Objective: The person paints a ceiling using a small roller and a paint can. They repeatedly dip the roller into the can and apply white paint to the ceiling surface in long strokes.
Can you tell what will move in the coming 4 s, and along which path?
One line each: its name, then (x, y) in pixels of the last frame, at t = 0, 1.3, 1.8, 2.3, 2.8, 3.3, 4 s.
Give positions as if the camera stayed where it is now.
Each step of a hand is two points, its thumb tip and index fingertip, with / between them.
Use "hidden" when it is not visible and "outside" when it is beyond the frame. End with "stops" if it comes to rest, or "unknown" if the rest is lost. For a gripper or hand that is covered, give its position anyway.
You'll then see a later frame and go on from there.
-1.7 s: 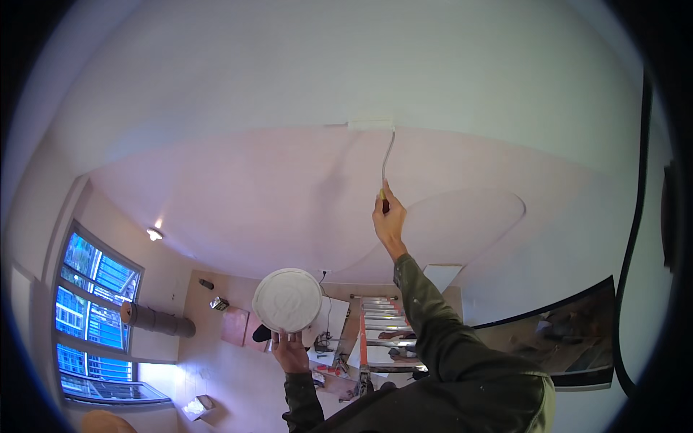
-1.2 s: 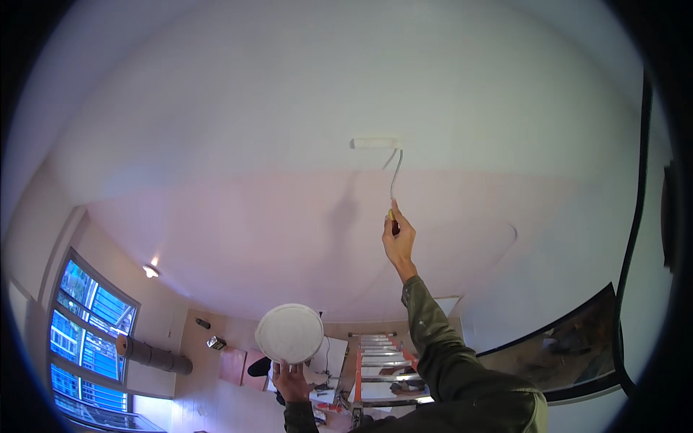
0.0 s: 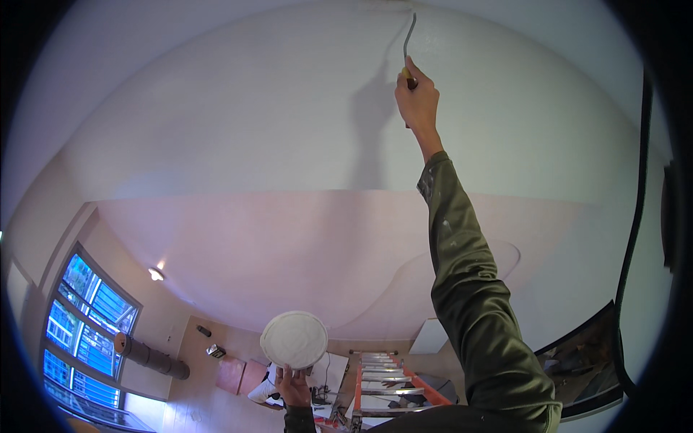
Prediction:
small paint roller: (408, 37) (401, 210) (422, 203) (437, 125) (446, 36) (447, 57) (432, 216)
right hand: (402, 76)/(408, 58) (392, 252)/(399, 235) (413, 244)/(419, 228) (428, 170)/(434, 151) (439, 79)/(444, 62) (442, 99)/(447, 82) (427, 256)/(433, 240)

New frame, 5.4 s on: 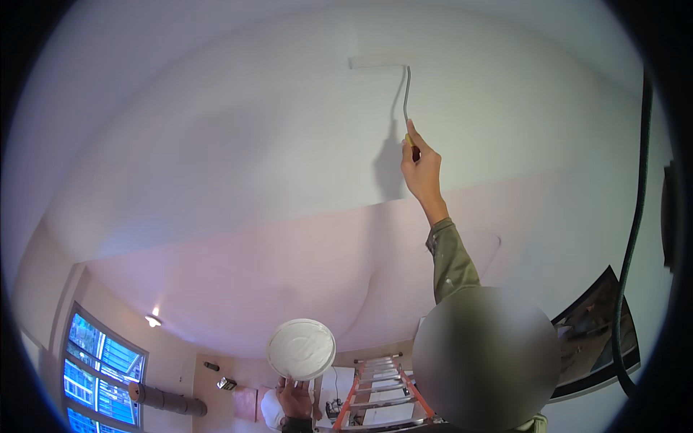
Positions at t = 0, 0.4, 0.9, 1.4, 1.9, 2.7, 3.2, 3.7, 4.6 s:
small paint roller: (407, 92) (393, 44) (395, 43) (399, 42) (404, 122) (414, 201) (411, 222) (393, 193) (433, 182)
round white paint can lid: (301, 349) (310, 346) (311, 348) (310, 349) (309, 351) (310, 350) (312, 349) (313, 350) (319, 348)
left hand: (291, 378)/(285, 366) (296, 372)/(293, 362) (300, 375)/(295, 365) (298, 376)/(293, 364) (295, 376)/(292, 366) (295, 376)/(292, 365) (296, 376)/(295, 366) (298, 377)/(297, 368) (305, 376)/(302, 366)
right hand: (407, 143)/(411, 122) (396, 89)/(398, 70) (399, 87)/(400, 69) (404, 87)/(405, 68) (407, 169)/(409, 149) (411, 248)/(414, 230) (411, 263)/(414, 247) (437, 226)/(421, 210) (478, 205)/(459, 192)

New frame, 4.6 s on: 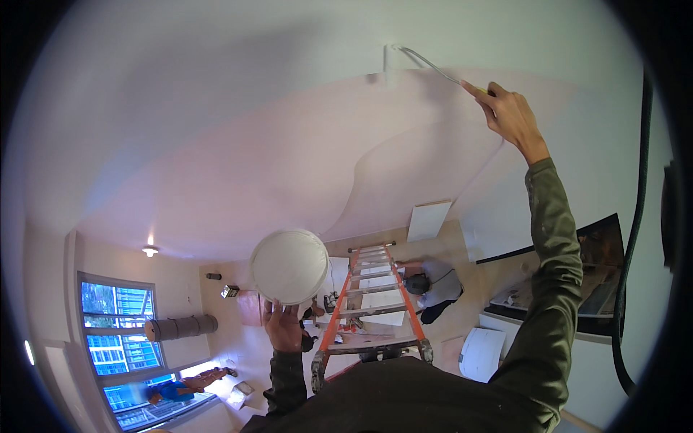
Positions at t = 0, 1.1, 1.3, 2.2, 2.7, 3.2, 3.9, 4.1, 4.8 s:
small paint roller: (427, 63) outside outside outside (367, 67) (365, 116) (343, 17) outside hidden
round white paint can lid: (289, 266) (287, 252) (285, 253) (282, 262) (280, 267) (280, 270) (277, 269) stops
right hand: (484, 101)/(462, 80) outside outside (347, 4)/outside (366, 122)/(370, 100) (364, 166)/(368, 146) (339, 79)/(345, 54) (331, 20)/outside outside

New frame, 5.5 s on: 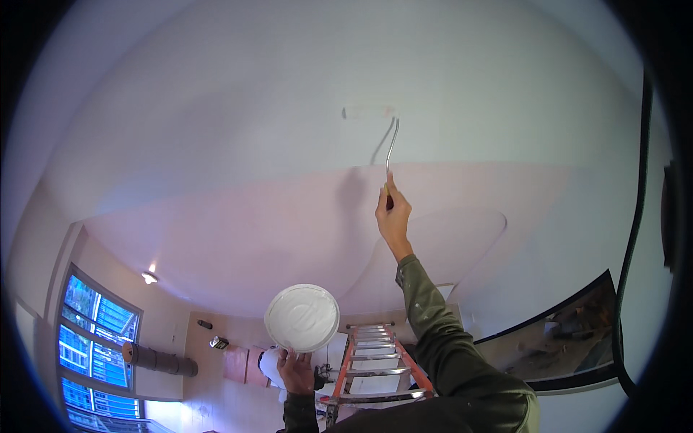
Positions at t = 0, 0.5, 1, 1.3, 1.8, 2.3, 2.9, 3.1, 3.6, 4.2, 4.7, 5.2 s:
small paint roller: (391, 145) (383, 197) (379, 172) (379, 117) (373, 7) outside (377, 128) (377, 170) (432, 197) (434, 185) (434, 183) (445, 187)
round white paint can lid: (302, 318) (302, 319) (298, 321) (301, 317) (298, 317) (297, 317) (294, 321) (294, 320) (314, 315) (327, 314) stops
left hand: (291, 349)/(286, 339) (290, 351)/(286, 340) (289, 351)/(285, 341) (291, 347)/(287, 336) (291, 348)/(286, 335) (289, 348)/(283, 335) (286, 353)/(279, 341) (285, 354)/(279, 341) (299, 349)/(294, 337) (312, 343)/(306, 329) stops
right hand: (384, 189)/(390, 172) (378, 238)/(382, 221) (372, 215)/(377, 198) (371, 168)/(377, 147) (369, 59)/(376, 38) (368, 43)/(374, 23) (371, 175)/(378, 157) (370, 213)/(376, 196) (423, 240)/(429, 224) (429, 226)/(434, 209) (429, 223)/(434, 207) (450, 228)/(451, 212)

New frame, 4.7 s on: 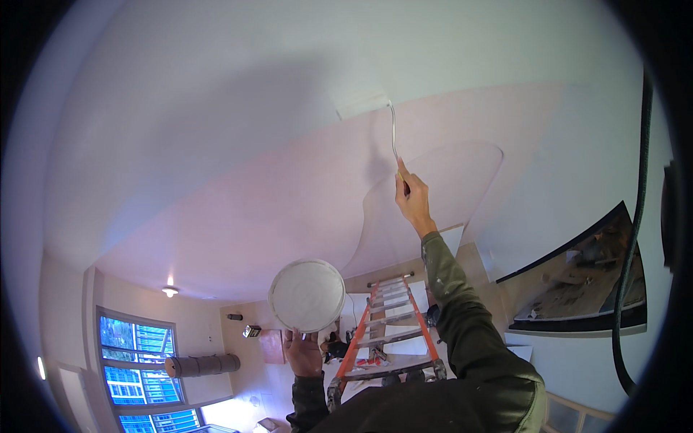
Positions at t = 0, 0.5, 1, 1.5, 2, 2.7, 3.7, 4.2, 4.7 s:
small paint roller: (393, 131) (405, 133) (406, 133) (401, 110) (405, 125) (416, 143) (407, 120) (395, 37) (406, 75)
right hand: (398, 176)/(399, 158) (423, 178)/(418, 159) (412, 182)/(413, 164) (407, 160)/(408, 141) (409, 172)/(411, 151) (416, 190)/(418, 171) (412, 165)/(414, 147) (404, 91)/(405, 70) (409, 128)/(412, 107)

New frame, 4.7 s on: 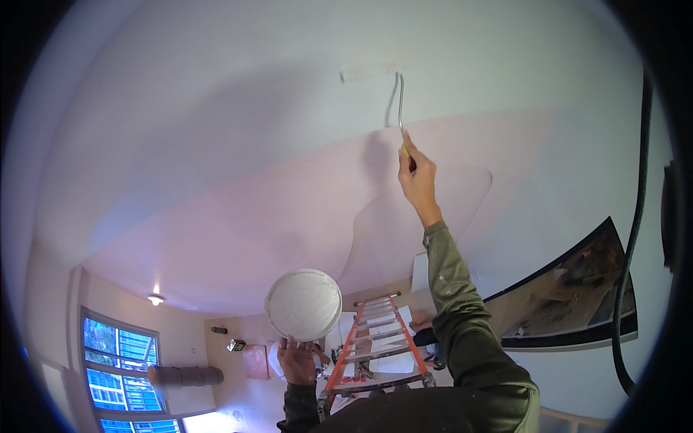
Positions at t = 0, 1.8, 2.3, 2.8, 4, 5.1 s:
small paint roller: (402, 101) outside outside (394, 24) (386, 143) outside
right hand: (402, 151)/(406, 131) outside (390, 7)/outside (400, 75)/(401, 55) (389, 188)/(391, 169) outside

